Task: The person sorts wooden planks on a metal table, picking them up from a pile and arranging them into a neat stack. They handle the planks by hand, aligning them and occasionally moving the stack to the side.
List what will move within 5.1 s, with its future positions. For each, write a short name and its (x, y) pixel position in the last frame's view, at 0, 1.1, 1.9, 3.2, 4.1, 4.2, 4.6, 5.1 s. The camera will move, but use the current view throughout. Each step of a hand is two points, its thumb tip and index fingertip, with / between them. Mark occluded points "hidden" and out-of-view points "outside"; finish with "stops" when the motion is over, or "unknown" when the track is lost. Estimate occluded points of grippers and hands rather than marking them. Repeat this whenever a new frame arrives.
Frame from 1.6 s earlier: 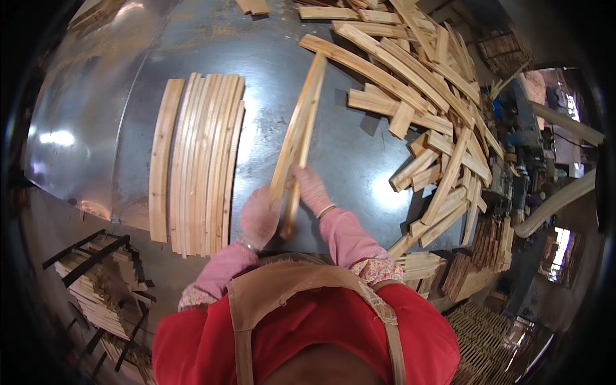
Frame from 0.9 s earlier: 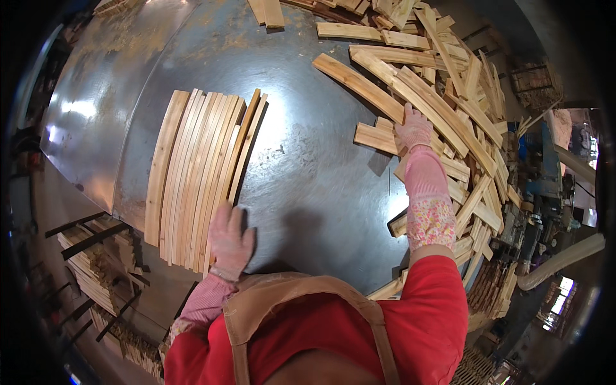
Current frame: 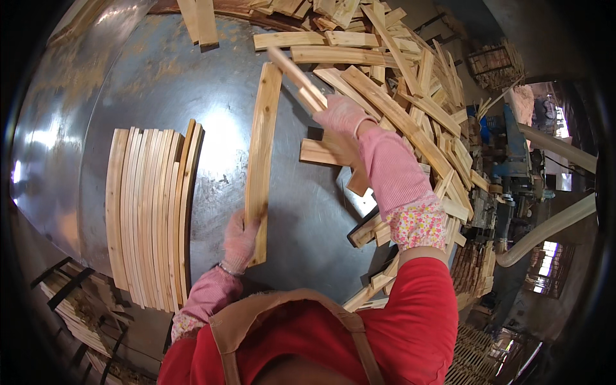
long tan wooden plank: (260, 159) (189, 211) hidden (182, 235) stops
pale curved wooden plank: (313, 96) (195, 217) hidden (191, 235) stops
wide tan wooden plank: hidden hidden (162, 201) (133, 227) stops
knotty curved wooden plank: (115, 209) (115, 209) (115, 209) (110, 210) (113, 197) (113, 200) (113, 220) (111, 222)
light wooden plank: hidden hidden hidden hidden (327, 139) (336, 141) (283, 183) (239, 204)
left hand: (257, 218)/(253, 209) (204, 269)/(192, 253) (168, 238)/(160, 219) (128, 255)/(121, 240) (123, 251)/(111, 244) (119, 251)/(108, 242) (128, 267)/(114, 256) (126, 269)/(125, 264)
right hand: (324, 111)/(329, 107) (198, 213)/(214, 204) (148, 203)/(156, 188) (185, 227)/(205, 210) (330, 155)/(335, 126) (327, 147)/(334, 126) (274, 141)/(283, 149) (219, 192)/(230, 183)

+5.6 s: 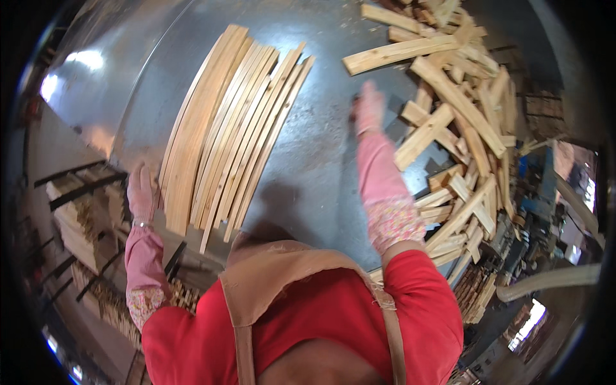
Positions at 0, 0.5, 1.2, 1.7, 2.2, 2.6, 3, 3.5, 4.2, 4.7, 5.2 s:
light wooden plank: (272, 142) (285, 131) hidden hidden hidden hidden hidden hidden hidden hidden hidden
broad pale wooden plank: (401, 53) (405, 51) (300, 120) (271, 131) (248, 131) (248, 131) (248, 131) (248, 131) (248, 131) hidden hidden
reddish wooden plank: hidden hidden (486, 131) (486, 131) (418, 82) (380, 44) (349, 49) (365, 133) (420, 177) (287, 127) (296, 134)
long curved wooden plank: hidden hidden hidden (484, 151) (484, 151) (414, 103) (379, 127) (361, 140) (416, 170) (293, 128) (300, 135)
pale knotty wooden plank: hidden hidden hidden (465, 116) (465, 116) (465, 116) (465, 116) (465, 116) (465, 116) (441, 105) (414, 151)
left hand: (148, 169)/(146, 164) (288, 200)/(282, 173) (278, 165)/(293, 142) (261, 188)/(254, 164) (334, 149)/(323, 127) (369, 96)/(354, 64) (314, 88)/(318, 63) (328, 172)/(321, 148) (346, 192)/(342, 171) (269, 170)/(259, 140) (371, 170)/(359, 159)
right hand: (366, 83)/(364, 98) (373, 56)/(375, 62) (250, 195)/(252, 177) (348, 156)/(358, 137) (377, 140)/(373, 127) (445, 134)/(457, 110) (406, 181)/(417, 169) (340, 201)/(346, 184) (389, 190)/(405, 175) (443, 119)/(451, 105) (463, 183)/(479, 178)

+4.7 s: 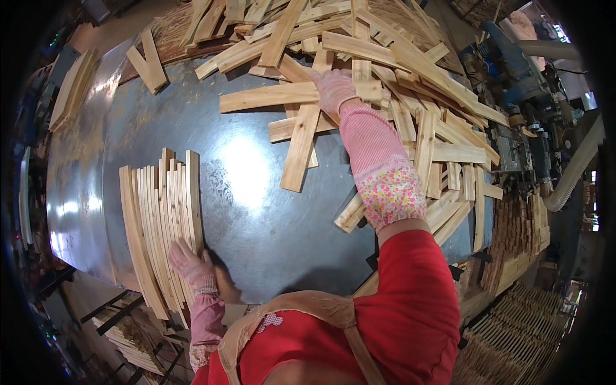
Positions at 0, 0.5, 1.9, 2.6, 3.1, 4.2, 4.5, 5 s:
pale knotty wooden plank: (298, 92) (305, 156) (208, 216) (208, 216) (208, 216) hidden hidden hidden
orange-tinted wooden plank: hidden hidden (301, 110) (243, 152) (240, 187) (241, 188) (237, 196) (209, 234)
flat blond wooden plank: hidden hidden hidden (245, 170) (234, 229) (213, 229) stops
smooth curved wooden plank: hidden hidden (358, 117) (358, 117) (300, 179) (151, 243) (137, 246) (140, 250)
left hand: (207, 249)/(181, 234) (263, 208)/(252, 203) (229, 223)/(222, 210) (252, 199)/(256, 198) (230, 273)/(236, 262) (159, 264)/(139, 244) (157, 263)/(133, 255) (203, 269)/(180, 257)
right hand: (319, 100)/(318, 79) (383, 143)/(395, 124) (314, 158)/(312, 150) (268, 212)/(272, 184) (281, 195)/(287, 187) (222, 177)/(241, 151) (233, 214)/(245, 186) (198, 186)/(198, 159)

